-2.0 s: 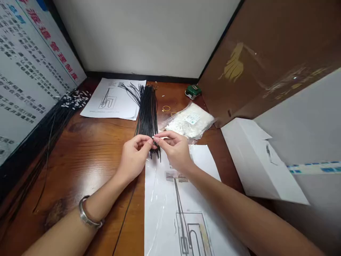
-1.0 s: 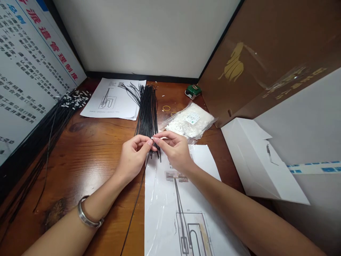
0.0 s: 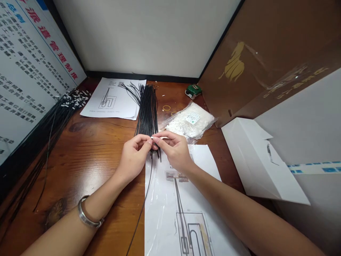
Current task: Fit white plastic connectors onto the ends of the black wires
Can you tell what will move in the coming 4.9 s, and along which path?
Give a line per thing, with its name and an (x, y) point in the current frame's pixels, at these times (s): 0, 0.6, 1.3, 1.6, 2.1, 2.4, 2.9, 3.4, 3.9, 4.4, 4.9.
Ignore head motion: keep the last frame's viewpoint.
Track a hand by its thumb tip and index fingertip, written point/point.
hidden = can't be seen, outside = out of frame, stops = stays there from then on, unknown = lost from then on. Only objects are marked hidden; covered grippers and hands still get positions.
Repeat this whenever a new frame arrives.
thin black wire: (144, 202) (148, 202) (138, 193) hidden hidden hidden hidden hidden hidden hidden hidden
small white plastic connector: (152, 138) (151, 138) (156, 112) hidden hidden hidden hidden hidden hidden hidden hidden
thin black wire: hidden hidden hidden hidden hidden hidden hidden hidden (137, 135) (128, 161) (128, 190)
left hand: (153, 140)/(154, 145) (153, 141)/(154, 146) (150, 144)/(152, 141) (91, 119)/(95, 117) (121, 130)/(121, 132) (139, 136)/(134, 141) (139, 133)/(136, 140) (139, 131)/(137, 139) (138, 150)/(135, 152) (139, 154)/(127, 162) (141, 159)/(131, 165)
right hand: (153, 139)/(153, 139) (152, 139)/(152, 140) (186, 109)/(181, 111) (196, 133)/(187, 128) (189, 130)/(187, 130) (190, 130)/(186, 131) (190, 130)/(186, 132) (191, 128)/(188, 134) (190, 128)/(187, 133) (191, 128)/(186, 131) (158, 134)/(156, 136)

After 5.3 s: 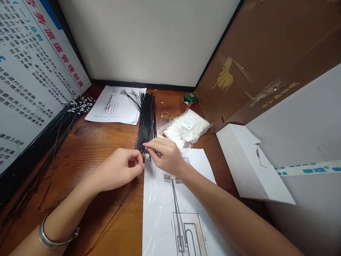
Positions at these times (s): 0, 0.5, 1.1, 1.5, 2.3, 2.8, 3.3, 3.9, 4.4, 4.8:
thin black wire: (128, 193) (134, 193) (133, 197) (129, 199) (131, 200) (133, 200) (128, 200) (132, 200) (120, 200) (120, 201)
small white plastic connector: (144, 144) hidden hidden hidden (150, 142) (151, 142) (151, 142) (151, 140) (150, 140) (151, 143)
left hand: (145, 165)/(140, 172) (145, 138)/(145, 141) (151, 143)/(151, 148) (148, 144)/(147, 151) (152, 146)/(151, 151) (150, 147)/(153, 152) (151, 150)/(150, 155) (153, 146)/(148, 150) (152, 145)/(148, 147) (150, 146)/(148, 149)
right hand: (150, 147)/(143, 146) (144, 161)/(135, 163) (154, 140)/(152, 135) (152, 146)/(148, 137) (152, 145)/(151, 141) (152, 144)/(152, 142) (153, 144)/(152, 141) (154, 142)/(151, 140) (153, 139)/(151, 141) (152, 140)/(152, 145)

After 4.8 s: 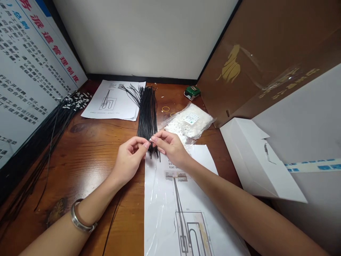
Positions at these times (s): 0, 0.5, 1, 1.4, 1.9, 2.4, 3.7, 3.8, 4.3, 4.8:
thin black wire: (119, 202) (118, 202) (120, 202) (118, 202) (116, 203) (116, 204) (114, 205) stops
small white plastic connector: (151, 140) (150, 140) (149, 137) (150, 139) (153, 145) stops
left hand: (150, 143)/(148, 147) (152, 143)/(149, 147) (149, 142)/(147, 145) (150, 142)/(148, 145) (152, 146)/(150, 152) stops
right hand: (152, 137)/(152, 142) (152, 137)/(152, 140) (152, 137)/(151, 135) (152, 140)/(151, 137) (154, 144)/(154, 143) (154, 145)/(155, 144) stops

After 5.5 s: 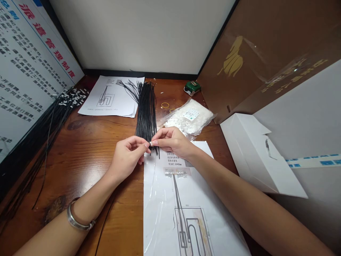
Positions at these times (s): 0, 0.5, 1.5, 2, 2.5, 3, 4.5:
thin black wire: (112, 203) (109, 204) (112, 203) (112, 204) (115, 203) (116, 203) (129, 200)
small white plastic connector: (151, 144) (151, 145) (149, 143) (149, 144) (149, 142) (149, 142) (147, 137)
right hand: (151, 143)/(153, 143) (151, 145)/(155, 145) (150, 142)/(153, 142) (149, 144)/(152, 143) (149, 142)/(152, 142) (150, 141)/(152, 141) (149, 138)/(147, 139)

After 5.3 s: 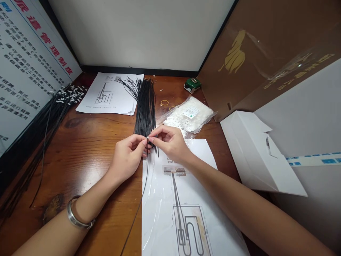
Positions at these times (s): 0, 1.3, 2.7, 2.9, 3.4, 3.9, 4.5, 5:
thin black wire: (141, 199) (132, 199) (121, 198) (126, 199) (109, 194) hidden hidden hidden
small white plastic connector: (148, 138) (148, 137) (147, 136) (152, 128) (143, 114) hidden hidden hidden
left hand: (150, 140)/(150, 144) (151, 141)/(150, 144) (147, 139)/(147, 144) (153, 142)/(151, 148) (134, 136)/(136, 131) (81, 99)/(76, 90) (141, 138)/(138, 141) (145, 134)/(140, 136)
right hand: (149, 138)/(151, 140) (150, 138)/(152, 140) (153, 138)/(149, 140) (156, 130)/(154, 132) (190, 122)/(185, 124) (182, 125)/(178, 121) (185, 124)/(179, 125) (185, 122)/(180, 124)

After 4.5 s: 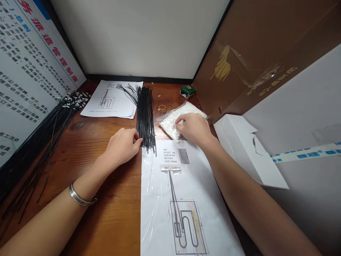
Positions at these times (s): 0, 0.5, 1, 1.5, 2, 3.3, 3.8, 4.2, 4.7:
thin black wire: hidden hidden hidden hidden hidden (138, 152) (146, 155) (142, 174) (132, 188)
small white plastic connector: hidden hidden hidden (164, 118) (156, 126) (135, 156) (143, 137) (139, 146) (148, 132)
left hand: (141, 139)/(138, 142) (144, 136)/(140, 137) (158, 159)/(157, 160) (155, 150)/(152, 154) (158, 150)/(154, 154) (144, 134)/(139, 147) (149, 149)/(147, 158) (141, 134)/(137, 146) (144, 143)/(142, 152)
right hand: (181, 126)/(176, 127) (181, 125)/(177, 127) (181, 120)/(179, 122) (166, 119)/(166, 122) (157, 125)/(159, 128) (135, 157)/(138, 156) (146, 134)/(149, 134) (141, 148)/(142, 148) (150, 135)/(152, 135)

